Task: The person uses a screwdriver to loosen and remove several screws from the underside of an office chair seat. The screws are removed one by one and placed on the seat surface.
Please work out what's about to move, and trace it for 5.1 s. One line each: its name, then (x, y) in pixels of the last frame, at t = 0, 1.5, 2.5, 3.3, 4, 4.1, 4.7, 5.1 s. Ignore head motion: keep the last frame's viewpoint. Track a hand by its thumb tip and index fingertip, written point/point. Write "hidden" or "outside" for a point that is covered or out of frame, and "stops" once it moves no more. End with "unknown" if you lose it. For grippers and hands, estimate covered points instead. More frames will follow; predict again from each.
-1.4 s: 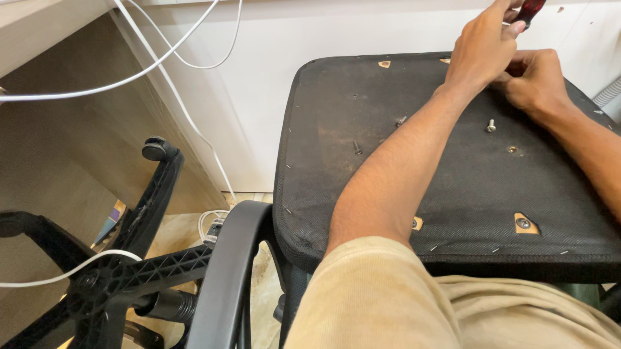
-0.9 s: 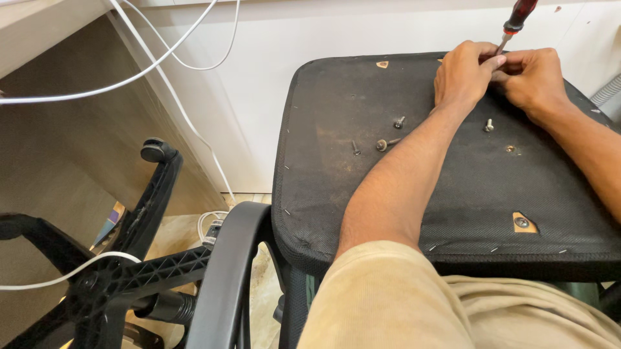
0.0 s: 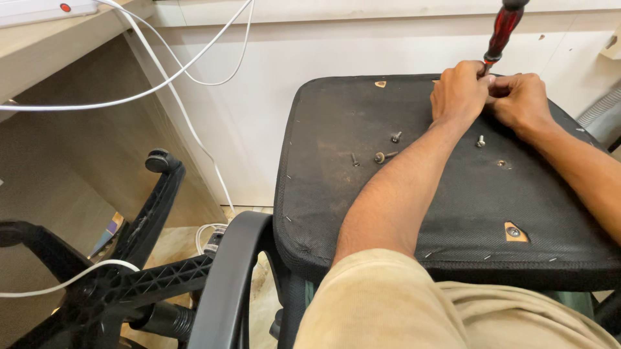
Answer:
red and black screwdriver: (493, 55) (503, 56) (503, 52) (506, 54) (499, 53) stops
left hand: (493, 76)/(486, 73) (494, 80)/(488, 78) (493, 76)/(488, 69) (500, 69)/(495, 69) (502, 66)/(491, 61) (501, 66)/(490, 57) (494, 72)/(486, 63) (496, 70)/(490, 65)
right hand: (482, 95)/(482, 92) (484, 94)/(493, 106) (483, 93)/(491, 103) (484, 98)/(493, 103) (483, 96)/(489, 95) stops

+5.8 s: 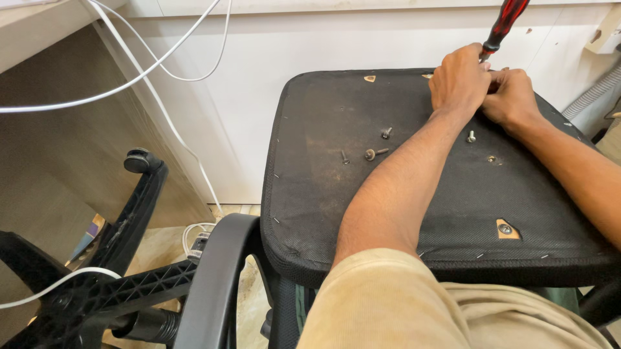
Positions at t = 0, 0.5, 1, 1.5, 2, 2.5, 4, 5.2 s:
red and black screwdriver: (492, 44) (492, 39) (498, 41) (500, 49) (488, 44) (479, 41) (494, 54) (496, 46)
left hand: (487, 64)/(482, 53) (489, 73)/(479, 58) (488, 72)/(485, 51) (499, 61)/(484, 42) (484, 60)/(477, 43) (489, 54)/(470, 52) (484, 71)/(483, 62) (485, 68)/(484, 59)

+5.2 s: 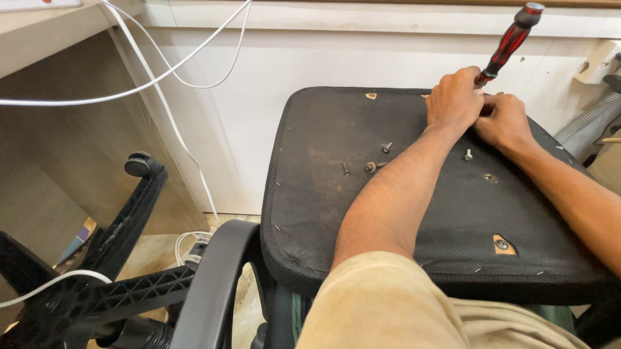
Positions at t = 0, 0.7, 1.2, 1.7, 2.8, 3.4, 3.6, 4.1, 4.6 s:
red and black screwdriver: (491, 70) (490, 75) (488, 77) (487, 75) (478, 67) (476, 63) (481, 62) (482, 64) (487, 65)

